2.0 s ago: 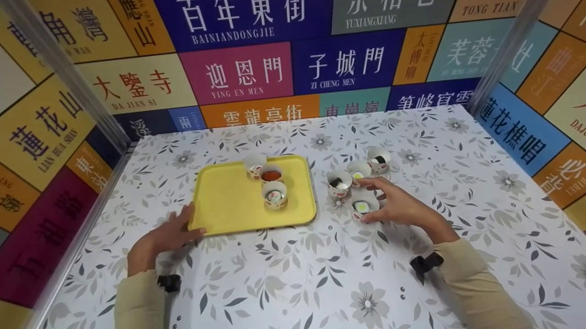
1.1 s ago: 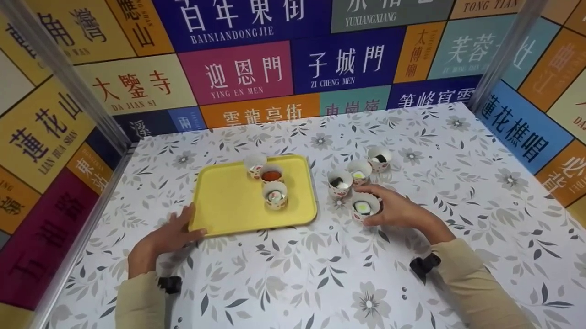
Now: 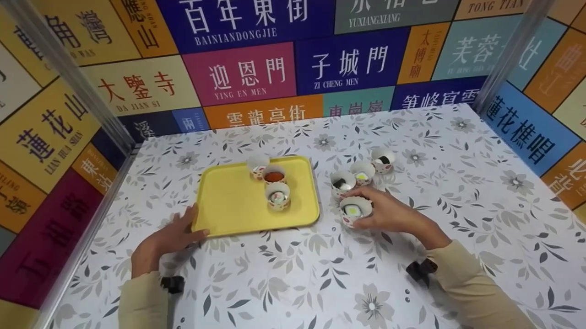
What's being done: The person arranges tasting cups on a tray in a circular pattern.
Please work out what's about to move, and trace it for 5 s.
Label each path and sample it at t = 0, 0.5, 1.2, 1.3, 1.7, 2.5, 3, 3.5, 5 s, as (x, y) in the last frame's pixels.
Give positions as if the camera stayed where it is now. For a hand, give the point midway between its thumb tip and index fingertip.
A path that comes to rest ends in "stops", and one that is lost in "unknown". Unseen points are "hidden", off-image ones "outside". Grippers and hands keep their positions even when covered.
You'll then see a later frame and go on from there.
paper cup with green-centred sushi roll: (354, 212) (324, 212) (287, 213) (284, 212) (269, 211) (258, 208) stops
right hand: (354, 207) (327, 209) (289, 209) (286, 208) (272, 207) (261, 203) (258, 206) (260, 204) (329, 162)

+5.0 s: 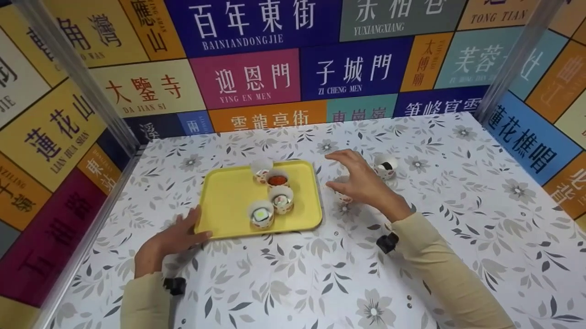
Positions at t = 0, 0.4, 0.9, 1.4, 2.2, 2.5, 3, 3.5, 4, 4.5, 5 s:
paper cup with seaweed-wrapped rice piece: (385, 166) (385, 166) (385, 166) (385, 166) (386, 166) (386, 165) (387, 166) (386, 160) (381, 154) (369, 153) (354, 159)
right hand: (332, 166) (367, 152) (391, 146) (393, 152) (393, 156) (394, 157) (393, 159) (393, 151) (388, 145) (375, 145) (360, 152)

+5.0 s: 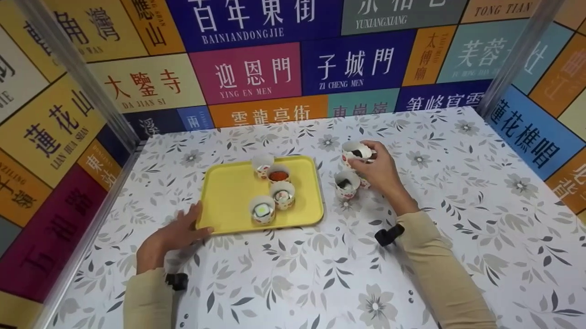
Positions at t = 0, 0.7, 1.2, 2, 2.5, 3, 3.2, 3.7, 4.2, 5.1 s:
paper cup with seaweed-wrapped rice piece: (356, 154) (331, 167) (307, 169) (266, 168) (246, 170) (238, 185) (238, 190) (234, 200) (236, 203) (240, 205)
right hand: (362, 147) (336, 158) (311, 157) (268, 159) (246, 163) (241, 181) (241, 186) (238, 197) (241, 199) (247, 180)

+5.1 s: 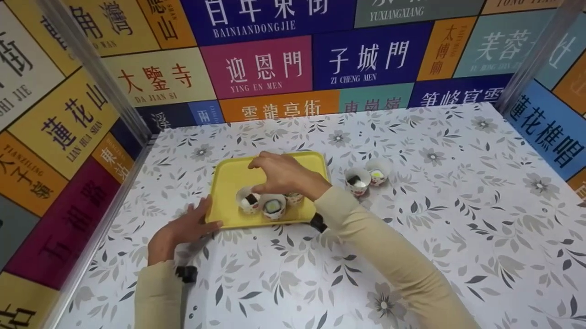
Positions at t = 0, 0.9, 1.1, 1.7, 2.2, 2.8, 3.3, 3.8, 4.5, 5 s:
right hand: (257, 176) (311, 156) (323, 154) (355, 150) (370, 144) (376, 149) (382, 149) (381, 161) stops

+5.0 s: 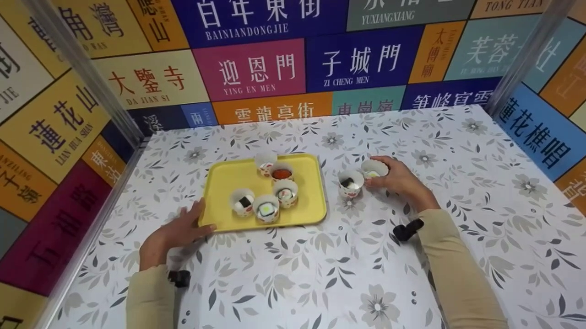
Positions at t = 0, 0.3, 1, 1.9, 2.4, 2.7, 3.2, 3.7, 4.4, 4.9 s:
paper cup with green-centred sushi roll: (374, 172) (374, 166) (366, 157) (334, 170) (317, 176) (306, 171) (285, 166) (264, 171) (240, 170) (236, 172)
right hand: (373, 164) (373, 158) (365, 148) (334, 162) (318, 168) (307, 164) (285, 160) (267, 164) (245, 165) (242, 166)

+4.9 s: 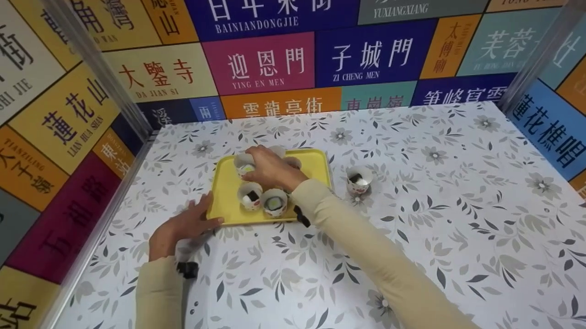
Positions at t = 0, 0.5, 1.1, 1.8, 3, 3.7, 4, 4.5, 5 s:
paper cup with green-centred sushi roll: (244, 166) (239, 170) (237, 174) (237, 182) stops
right hand: (250, 160) (246, 162) (244, 167) (245, 170) (269, 158) (315, 155) (331, 155) (347, 153) (355, 158)

